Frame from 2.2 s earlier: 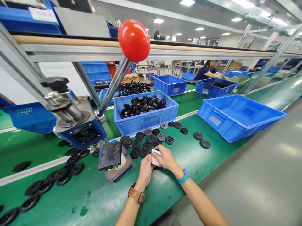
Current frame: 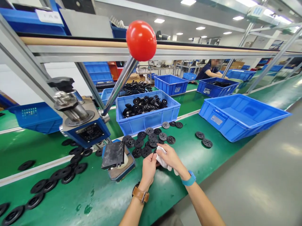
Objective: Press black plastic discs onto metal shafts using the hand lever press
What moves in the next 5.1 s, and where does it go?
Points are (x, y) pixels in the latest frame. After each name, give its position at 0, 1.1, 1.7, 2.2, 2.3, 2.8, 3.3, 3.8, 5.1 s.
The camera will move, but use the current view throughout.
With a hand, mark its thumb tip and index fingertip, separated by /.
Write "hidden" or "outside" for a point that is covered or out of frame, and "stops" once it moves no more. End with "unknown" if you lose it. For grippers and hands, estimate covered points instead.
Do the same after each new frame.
left hand: (158, 153)/(159, 157) (160, 154)/(161, 160) (160, 154)/(159, 163) (162, 155)/(161, 162) (160, 154)/(160, 158) (159, 161)/(159, 159) (152, 151)/(165, 165) (154, 151)/(165, 163) (157, 153)/(166, 167)
right hand: (158, 148)/(156, 147) (162, 146)/(159, 150) (160, 148)/(158, 154) (160, 148)/(160, 156) (165, 145)/(160, 151) (169, 146)/(159, 146) (161, 148)/(164, 158) (155, 156)/(152, 155) (164, 145)/(161, 153)

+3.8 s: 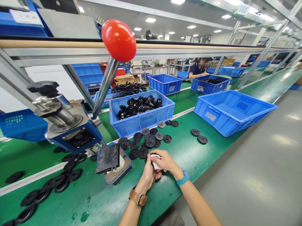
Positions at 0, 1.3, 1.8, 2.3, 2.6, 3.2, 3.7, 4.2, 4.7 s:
white cloth glove: (156, 163) (162, 159) (160, 161) (156, 161) (159, 157) (152, 156) (153, 153) (175, 129) (171, 131)
black plastic disc: (155, 159) (158, 157) (158, 161) (156, 164) (154, 161) (152, 161) (151, 161) (146, 151) (145, 150)
left hand: (150, 152)/(162, 162) (154, 153)/(163, 166) (154, 155)/(162, 164) (151, 154)/(160, 158) (148, 155)/(160, 160) (149, 160)/(159, 157) (142, 157)/(155, 156) (149, 152)/(143, 142) (151, 153)/(150, 146)
right hand: (151, 157)/(149, 156) (160, 145)/(158, 153) (156, 147)/(155, 155) (153, 151)/(149, 155) (161, 148)/(154, 150) (148, 148)/(147, 156) (151, 150)/(148, 147) (172, 121)/(174, 119) (167, 126)/(168, 123)

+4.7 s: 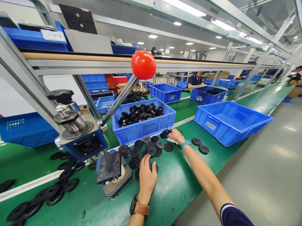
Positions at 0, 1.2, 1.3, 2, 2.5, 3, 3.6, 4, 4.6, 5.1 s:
white cloth glove: (172, 139) (167, 157) (167, 158) (149, 171) (163, 158) (150, 172) (152, 179) (154, 168) stops
black plastic disc: (167, 132) (150, 162) (150, 163) (149, 165) (149, 166) (145, 167) (147, 170) stops
left hand: (153, 162)/(152, 155) (141, 161)/(150, 153) (141, 161)/(150, 154) (144, 163)/(153, 170) (139, 161)/(153, 161) (136, 162)/(149, 163) (140, 162)/(150, 164) (140, 162)/(149, 164) (141, 162)/(150, 165) (141, 162)/(151, 162)
right hand: (168, 134)/(170, 131) (154, 168)/(149, 169) (153, 170)/(149, 171) (146, 162)/(144, 160) (168, 146)/(164, 150) (149, 166)/(151, 168) (152, 167)/(155, 171) (151, 167)/(155, 172) (149, 166)/(152, 172) (150, 164)/(153, 170)

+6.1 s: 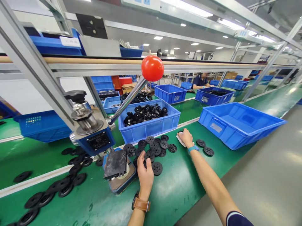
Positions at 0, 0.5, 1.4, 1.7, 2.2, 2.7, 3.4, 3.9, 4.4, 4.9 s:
white cloth glove: (181, 138) (164, 167) (166, 159) (176, 162) (170, 163) (176, 157) stops
black plastic disc: (181, 134) (158, 158) (159, 163) (161, 164) (164, 168) (154, 185) (136, 224) outside outside outside
metal shaft with white tip: hidden hidden hidden hidden hidden hidden hidden outside outside (129, 223)
left hand: (147, 158)/(145, 151) (155, 159)/(159, 155) (158, 165)/(161, 157) (164, 169)/(158, 153) (167, 171)/(162, 156) (174, 179)/(162, 161) outside outside outside outside/(130, 216)
right hand: (179, 132)/(182, 130) (160, 166)/(157, 150) (164, 154)/(165, 157) (176, 152)/(176, 154) (169, 154)/(168, 156) (176, 161)/(171, 155) unknown

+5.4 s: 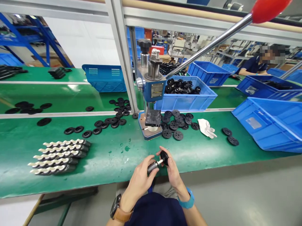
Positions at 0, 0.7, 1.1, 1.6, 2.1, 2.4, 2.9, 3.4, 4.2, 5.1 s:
black plastic disc: (164, 158) (165, 160) (167, 162) (168, 164) (170, 168) (170, 168) (170, 168) (168, 162) (169, 150) (169, 150)
metal shaft with white tip: (154, 166) (155, 167) (156, 168) (157, 168) (158, 171) (158, 171) (157, 168) (152, 165) (155, 167) (156, 169)
left hand: (155, 168)/(155, 156) (156, 170)/(156, 158) (156, 171)/(158, 159) (156, 172)/(158, 161) (157, 174)/(160, 169) (159, 174)/(160, 169) (159, 170)/(158, 168) (154, 164)/(153, 163) (156, 169)/(156, 166) (157, 171)/(157, 169)
right hand: (170, 157)/(160, 148) (170, 162)/(161, 150) (169, 168)/(162, 152) (167, 170)/(162, 154) (164, 174)/(162, 165) (164, 174)/(161, 162) (164, 172)/(164, 169) (163, 168)/(160, 154) (160, 169)/(156, 164) (162, 172)/(157, 166)

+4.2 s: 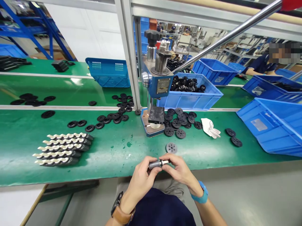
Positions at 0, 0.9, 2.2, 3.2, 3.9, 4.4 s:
white cloth glove: (210, 128) (210, 128) (210, 128) (210, 128) (210, 126) (129, 160)
black plastic disc: (171, 148) (171, 148) (167, 154) (166, 172) (130, 165) (63, 189)
metal shaft with white tip: (157, 164) (158, 167) (160, 164) (159, 173) (130, 167) (67, 190)
left hand: (158, 166)/(157, 163) (159, 168)/(159, 166) (159, 160)/(157, 170) (160, 176)/(159, 176) (127, 173)/(131, 168) (69, 192)/(81, 191)
right hand: (162, 166)/(158, 161) (164, 170)/(159, 164) (172, 151)/(163, 144) (168, 185)/(160, 157) (210, 127)/(208, 126) (134, 167)/(134, 151)

